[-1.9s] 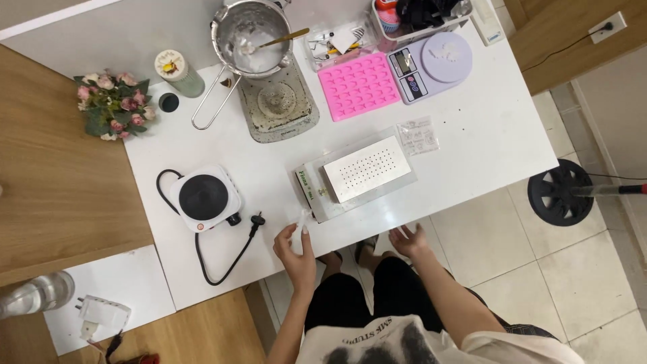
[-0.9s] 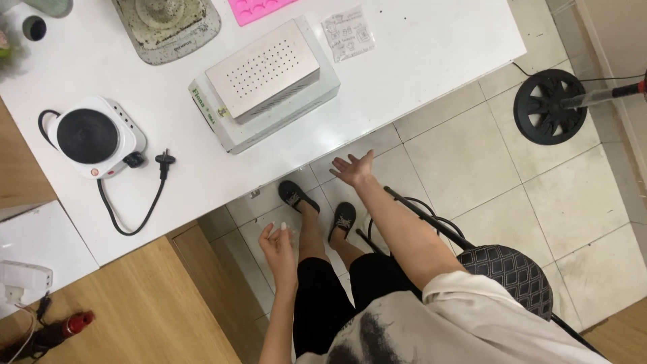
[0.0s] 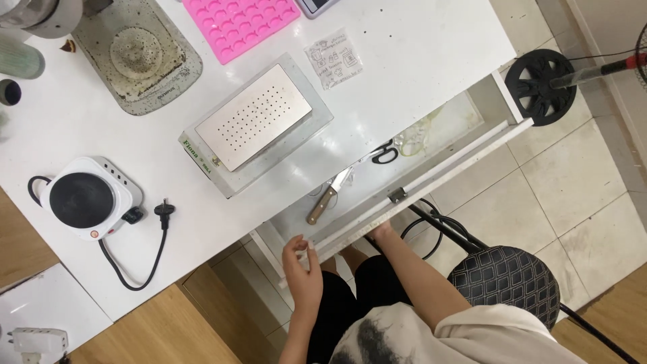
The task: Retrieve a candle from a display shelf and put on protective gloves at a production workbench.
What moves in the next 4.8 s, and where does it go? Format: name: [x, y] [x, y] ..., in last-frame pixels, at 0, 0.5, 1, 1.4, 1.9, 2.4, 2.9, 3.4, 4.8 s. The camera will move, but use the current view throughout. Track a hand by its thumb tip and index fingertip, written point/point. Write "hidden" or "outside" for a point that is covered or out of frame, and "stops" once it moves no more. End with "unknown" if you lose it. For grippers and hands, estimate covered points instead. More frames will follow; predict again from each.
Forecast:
white desk drawer: [384, 182] [393, 196] [397, 190] stops
yellow plastic bag: [414, 136] [414, 136] [414, 136] [439, 121] [379, 226] [355, 243] [346, 236] [351, 234] [336, 237]
left hand: [308, 248]/[301, 237] [352, 217]/[349, 209] [361, 229]/[361, 220] [362, 233]/[361, 225] [386, 231]/[337, 210] [369, 286]/[361, 281] [365, 282]/[361, 280] [364, 290]/[359, 290] [357, 294]/[349, 277]
right hand: [384, 195]/[360, 195] [403, 223]/[381, 218] [442, 190]/[465, 187] [459, 146]/[457, 152] [421, 225]/[428, 221] [405, 291]/[402, 278] [373, 281]/[367, 253] [346, 274]/[341, 257] [340, 268]/[342, 263]

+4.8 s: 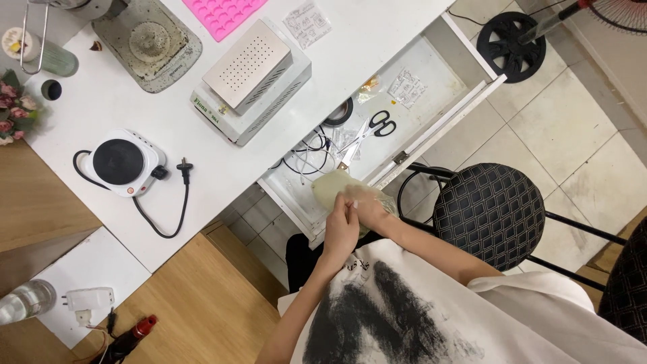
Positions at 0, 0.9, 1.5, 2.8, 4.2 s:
yellow plastic bag: [342, 192] [327, 193] [322, 195] [317, 199] [316, 207]
translucent white glove: hidden [377, 208] [368, 222] outside outside
left hand: [354, 204]/[345, 194] [319, 194]/[316, 197] [323, 205]/[313, 197] [307, 213]/[302, 209] [312, 222]/[318, 216]
right hand: [346, 207]/[347, 205] [390, 156]/[389, 168] [356, 179]/[343, 189] [318, 219]/[323, 216] [349, 221]/[341, 199]

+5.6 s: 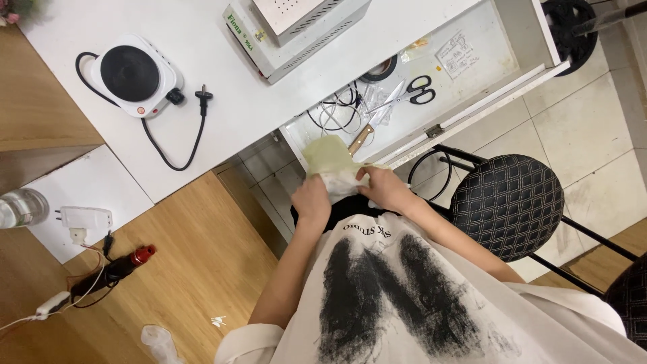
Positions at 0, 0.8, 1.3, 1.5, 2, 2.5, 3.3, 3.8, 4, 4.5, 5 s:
yellow plastic bag: [332, 160] [335, 152] [333, 151] [329, 158] [329, 158] [325, 153] [321, 150] [322, 198] stops
translucent white glove: [349, 184] [382, 191] [377, 191] [373, 174] [364, 170] [319, 208] [322, 191] [323, 151] [320, 150] [339, 157] [366, 138]
translucent white glove: hidden [357, 165] [340, 167] [323, 168] hidden hidden hidden hidden hidden [317, 170] [291, 166]
left hand: [326, 188]/[321, 187] [342, 178]/[337, 175] [320, 155]/[327, 158] [296, 156]/[298, 154] [333, 201]/[325, 207] [319, 172]/[330, 175] [318, 180]/[315, 163] [318, 166]/[305, 133] [319, 164]/[307, 128] [314, 177]/[309, 134] [277, 167]/[281, 141]
right hand: [358, 189]/[361, 174] [376, 154]/[369, 158] [386, 145]/[371, 153] [386, 144]/[370, 148] [382, 142]/[371, 149] [344, 158]/[348, 149] [341, 162]/[345, 116] [339, 175]/[342, 143] [339, 174]/[337, 151] [352, 148]/[350, 146] [396, 113]/[392, 125]

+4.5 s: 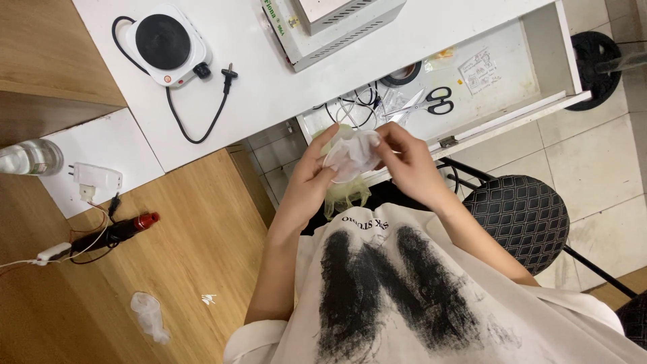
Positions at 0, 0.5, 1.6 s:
yellow plastic bag: [346, 188] [346, 188] [344, 164]
translucent white glove: [362, 152] [389, 138] [372, 198]
translucent white glove: [339, 162] [314, 154] hidden
left hand: [335, 168]/[337, 125] [300, 153]/[308, 128] [359, 209]/[369, 192]
right hand: [376, 145]/[374, 143] [423, 119]/[417, 129] [350, 174]/[345, 176]

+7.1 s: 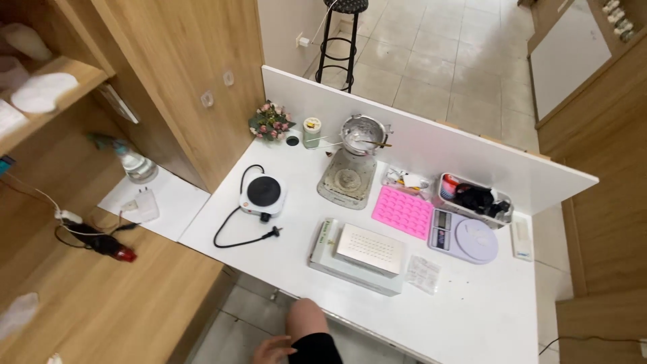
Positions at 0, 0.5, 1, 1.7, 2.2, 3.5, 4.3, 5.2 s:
translucent white glove: hidden hidden hidden outside [417, 354] [420, 357] outside [378, 354]
translucent white glove: hidden [274, 352] outside outside [345, 351] [365, 322] [311, 350] hidden
left hand: [284, 340]/[288, 333] [274, 318]/[280, 304] [292, 363]/[306, 345] [309, 358]/[310, 356] [344, 338]/[349, 336] [356, 294]/[370, 292] [368, 335]/[375, 323] [355, 354]/[364, 327]

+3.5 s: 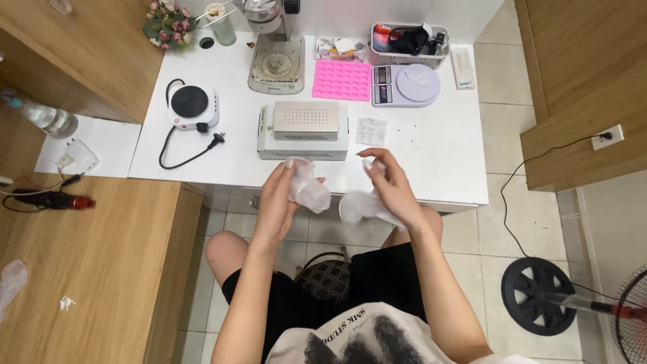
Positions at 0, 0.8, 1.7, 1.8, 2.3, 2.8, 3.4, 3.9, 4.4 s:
translucent white glove: [366, 204] [338, 250] [327, 211] [329, 216] [322, 220] [316, 228] [315, 218] [329, 192] [317, 146]
translucent white glove: [307, 187] [261, 222] hidden hidden hidden hidden hidden hidden hidden
left hand: [290, 164]/[307, 161] [309, 195]/[316, 185] [306, 216]/[307, 192] [309, 225]/[322, 208] [341, 257]/[340, 250] [344, 242]/[347, 228] [336, 241]/[336, 220] [332, 195]/[335, 192] [301, 156]/[326, 136]
right hand: [370, 165]/[363, 154] [319, 216]/[316, 205] [339, 199]/[340, 196] [338, 200]/[339, 199] [329, 215]/[328, 209] [323, 229]/[321, 225] [324, 225]/[323, 217] [325, 202]/[326, 185] [327, 163]/[334, 145]

